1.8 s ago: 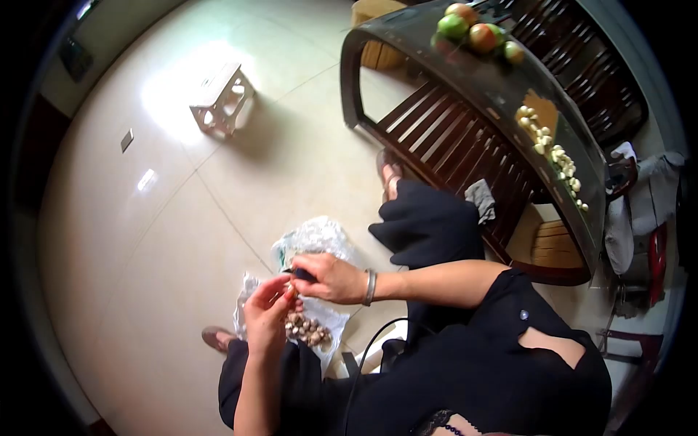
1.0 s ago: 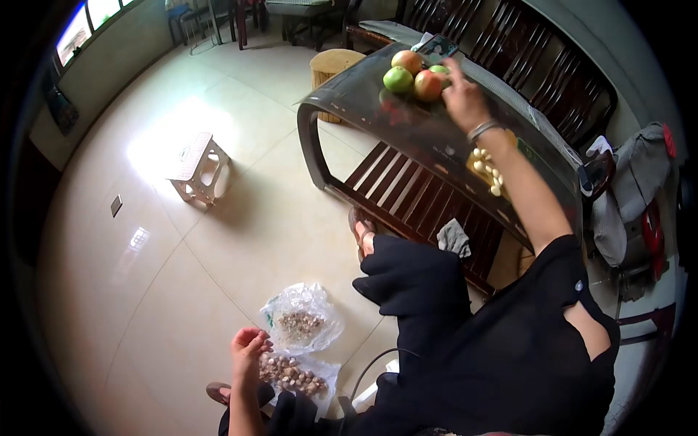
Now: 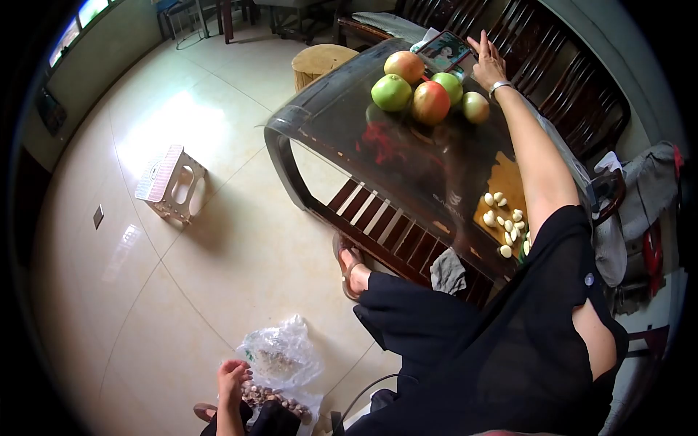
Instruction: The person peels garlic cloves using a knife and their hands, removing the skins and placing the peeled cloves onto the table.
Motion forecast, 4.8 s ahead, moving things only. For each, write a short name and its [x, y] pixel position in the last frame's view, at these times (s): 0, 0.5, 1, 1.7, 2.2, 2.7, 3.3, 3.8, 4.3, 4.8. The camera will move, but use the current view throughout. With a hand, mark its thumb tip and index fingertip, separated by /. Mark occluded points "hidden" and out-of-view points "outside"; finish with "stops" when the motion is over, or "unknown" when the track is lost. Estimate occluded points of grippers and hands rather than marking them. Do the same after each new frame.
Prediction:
small black knife: hidden hidden [234, 382] [225, 388] [228, 400] stops
garlic clove: hidden hidden [236, 397] [226, 392] [221, 408] stops
left hand: [243, 366]/[242, 364] [232, 374]/[233, 370] [228, 398]/[228, 390] [221, 397]/[225, 386] [212, 408]/[217, 399] [221, 410]/[225, 399] stops
right hand: [479, 62]/[479, 31] [274, 295]/[277, 266] [230, 395]/[236, 378] [230, 394]/[227, 391] [226, 415]/[232, 398] [230, 414]/[235, 399] stops

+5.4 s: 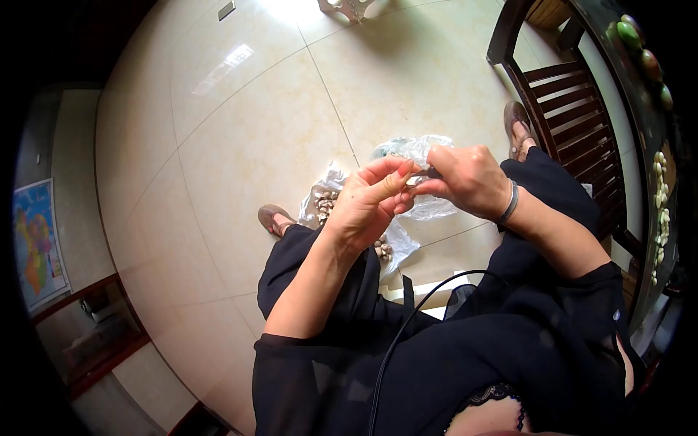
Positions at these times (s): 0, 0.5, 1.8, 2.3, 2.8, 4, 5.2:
left hand: [403, 170]/[413, 167] [401, 168]/[409, 166] [405, 170]/[406, 183] [409, 167]/[408, 176] [404, 164]/[404, 168] [402, 169]/[409, 169] [401, 174]/[403, 172]
right hand: [417, 193]/[440, 169] [418, 188]/[439, 168] [422, 181]/[424, 173] [425, 180]/[426, 177] [419, 177]/[424, 175] [427, 177]/[428, 166] [410, 189]/[435, 169]

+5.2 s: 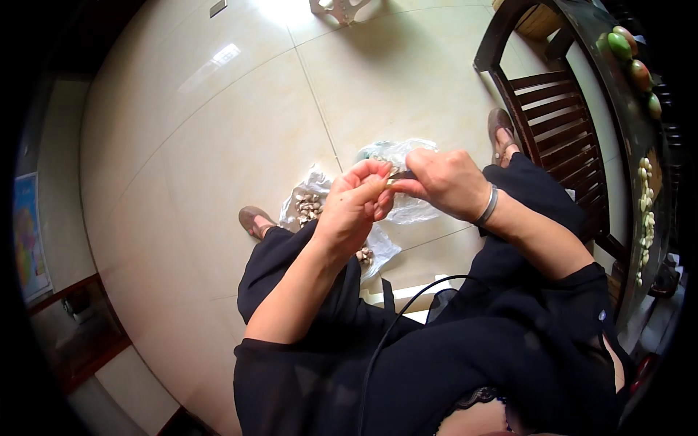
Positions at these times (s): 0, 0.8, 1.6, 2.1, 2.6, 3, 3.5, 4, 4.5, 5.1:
small black knife: [407, 175] [403, 180] [411, 174] [413, 170] [419, 163] [428, 161] [431, 159] [429, 157] [441, 154] [431, 154]
garlic clove: [390, 181] [392, 178] [399, 172] [399, 175] [384, 165] [388, 166] [397, 170] stops
left hand: [387, 174]/[389, 172] [384, 173]/[387, 174] [386, 177]/[395, 171] [386, 174]/[392, 171] [374, 167]/[380, 163] [376, 166]/[383, 161] [388, 174]/[390, 166] [393, 175]/[391, 169] [391, 169]/[395, 164] [397, 179]/[393, 166]
right hand: [396, 189]/[421, 170] [394, 192]/[420, 177] [404, 191]/[424, 177] [404, 184]/[427, 171] [408, 175]/[427, 168] [402, 193]/[414, 172] [418, 171]/[413, 169] [416, 175]/[417, 173] [416, 162]/[410, 164] [413, 173]/[409, 171]

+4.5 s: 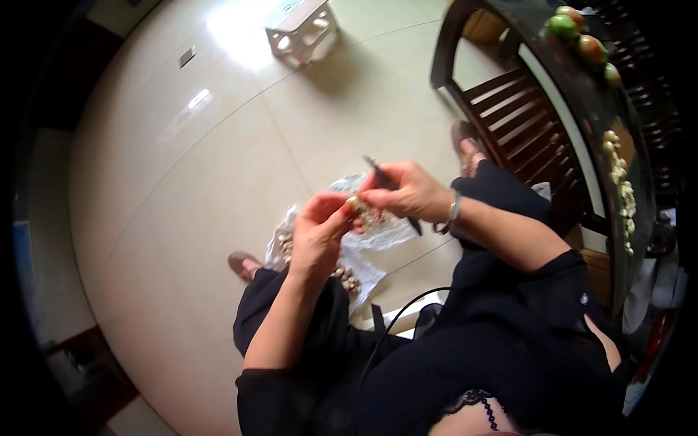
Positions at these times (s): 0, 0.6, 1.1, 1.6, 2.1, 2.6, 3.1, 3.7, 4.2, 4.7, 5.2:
small black knife: [387, 183] [381, 184] [386, 188] [387, 181] [375, 203] [377, 190] [392, 164] [462, 204] [481, 200] [422, 196] [395, 222]
garlic clove: [354, 203] [349, 206] [350, 205] [335, 196] [337, 200] [345, 199] [335, 196] [593, 118] [609, 127] stops
left hand: [345, 204]/[349, 199] [353, 212]/[347, 201] [354, 212]/[350, 205] [325, 199]/[326, 189] [324, 200]/[334, 190] [338, 204]/[344, 200] [328, 193]/[332, 194] [609, 115]/[600, 119] [600, 92]/[597, 94] [333, 155]/[343, 179] [354, 238]/[328, 243]
right hand: [365, 195]/[362, 197] [366, 204]/[364, 202] [365, 204]/[363, 206] [367, 189]/[364, 192] [371, 217]/[380, 205] [358, 203]/[368, 197] [384, 174]/[389, 174] [412, 211]/[396, 196] [435, 211]/[418, 191] [428, 207]/[433, 201] [402, 227]/[403, 221]

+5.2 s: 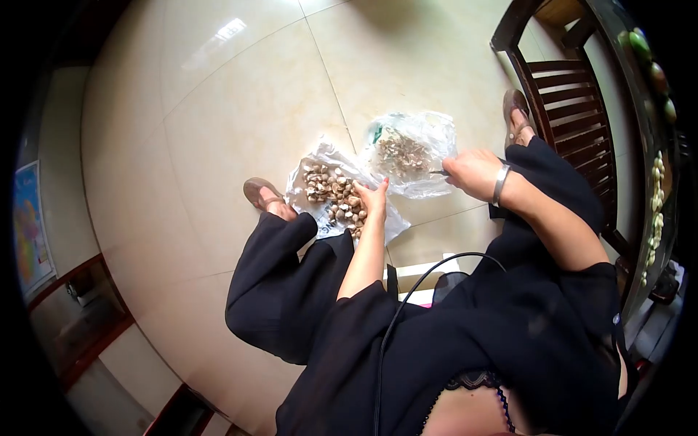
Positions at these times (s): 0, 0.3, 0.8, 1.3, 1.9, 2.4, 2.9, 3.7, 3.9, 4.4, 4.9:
small black knife: [445, 172] [449, 162] [463, 152] [461, 159] [455, 160] [454, 161] [455, 161] [454, 156] [453, 155] [443, 161] [446, 148]
clear plastic bag of garlic skins: [407, 154] [423, 148] stops
left hand: [386, 182]/[356, 182] [400, 162]/[381, 151] [364, 165]/[358, 157] [332, 200]/[336, 202] [339, 191]/[330, 189] [319, 202]/[317, 198] [323, 198]/[325, 199] [338, 187]/[327, 190] [341, 190]/[329, 193] [338, 193]/[333, 194] [333, 197]/[333, 205]
right hand: [453, 180]/[454, 174] [459, 167]/[462, 164] [468, 160]/[471, 153] [467, 164]/[471, 158] [461, 168]/[466, 159] [461, 169]/[465, 161] [460, 168]/[465, 159] [466, 169]/[466, 165] [464, 170]/[464, 166] [459, 169]/[458, 167] [460, 160]/[458, 156]

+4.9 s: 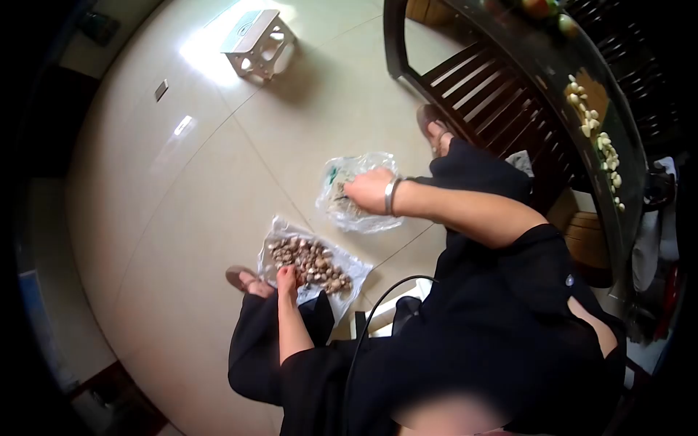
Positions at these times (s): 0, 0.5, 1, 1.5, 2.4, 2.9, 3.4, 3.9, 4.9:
small black knife: [345, 196] [355, 173] [362, 163] [354, 172] [335, 221] [338, 221] [337, 209] [339, 200] [336, 201]
clear plastic bag of garlic skins: [356, 195] [356, 195] [357, 199] [350, 216] [351, 229] stops
unpeeled garlic piece: [287, 269] [325, 219] hidden hidden [336, 233] [343, 238] [342, 231] [347, 226] [314, 221]
left hand: [293, 264]/[295, 270] [329, 215]/[329, 219] [359, 231]/[356, 231] [341, 251]/[338, 244] [340, 225]/[342, 230] [352, 224]/[351, 235] [341, 216]/[350, 222] [337, 215]/[350, 213] [313, 225]/[313, 210]
right hand: [359, 201]/[358, 198] [369, 177]/[366, 176] [379, 173]/[379, 167] [374, 177]/[373, 177] [339, 241]/[345, 217] [351, 245]/[350, 220] [343, 232]/[345, 216] [345, 215]/[351, 205] [322, 217]/[321, 211]

